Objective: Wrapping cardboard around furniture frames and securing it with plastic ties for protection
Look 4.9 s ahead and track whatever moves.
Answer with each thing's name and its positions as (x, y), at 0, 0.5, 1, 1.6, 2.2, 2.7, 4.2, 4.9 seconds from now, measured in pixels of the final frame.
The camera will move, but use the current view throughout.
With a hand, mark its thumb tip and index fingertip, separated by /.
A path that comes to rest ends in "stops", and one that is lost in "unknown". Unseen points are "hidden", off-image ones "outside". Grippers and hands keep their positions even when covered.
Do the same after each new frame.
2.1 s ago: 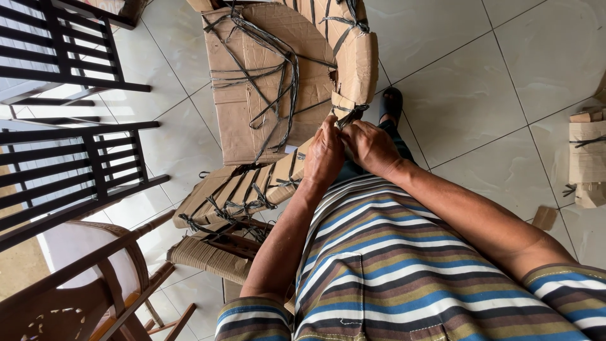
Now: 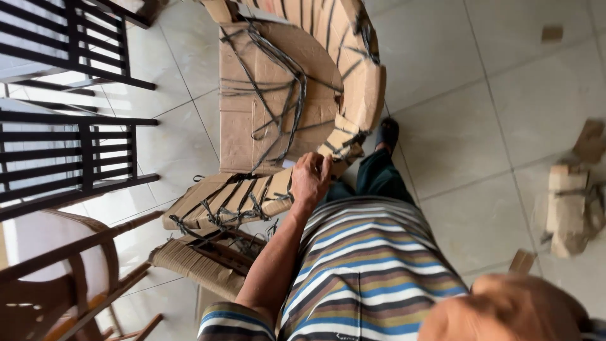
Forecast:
dark gray plastic tie strand: hidden hidden hidden hidden hidden hidden (292, 57) (252, 41)
left hand: (330, 157)/(323, 165) (332, 156)/(323, 160) (334, 156)/(326, 163) (331, 154)/(324, 163) (326, 154)/(321, 160) (323, 155)/(320, 160) (318, 148)/(314, 157) (320, 149)/(316, 157)

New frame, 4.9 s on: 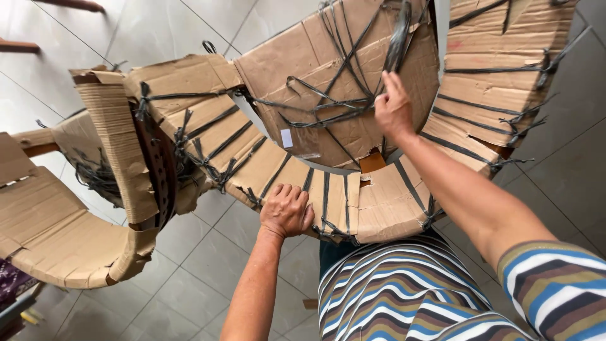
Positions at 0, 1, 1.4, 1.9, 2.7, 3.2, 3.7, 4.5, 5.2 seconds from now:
dark gray plastic tie strand: (398, 45) (284, 214) (275, 212) (262, 212) (314, 180) (349, 174) (295, 227) (357, 197) (355, 195)
left hand: (312, 205)/(302, 203) (284, 186)/(294, 184) (268, 199)/(284, 206) (149, 203)/(171, 203) (339, 244)/(338, 224) (321, 241)/(327, 251) (289, 236)/(294, 244) (239, 229)/(245, 232) (242, 226)/(248, 227)
right hand: (386, 99)/(385, 74) (308, 246)/(291, 241) (289, 243)/(283, 201) (355, 210)/(357, 224) (340, 221)/(331, 223) (379, 205)/(384, 199) (326, 256)/(318, 256) (392, 196)/(394, 194) (386, 193)/(388, 185)

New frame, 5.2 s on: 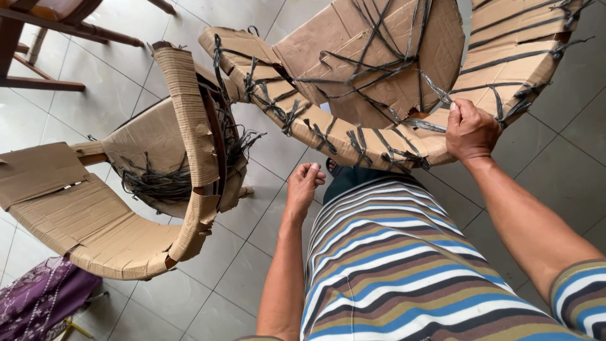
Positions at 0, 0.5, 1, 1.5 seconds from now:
dark gray plastic tie strand: (421, 123) (421, 119) (391, 106) (342, 99)
left hand: (316, 164)/(320, 168) (314, 152)/(315, 153) (308, 151)/(313, 152) (300, 138)/(302, 139)
right hand: (456, 109)/(455, 102) (448, 108)/(447, 106) (399, 100)/(395, 101) (340, 101)/(339, 104)

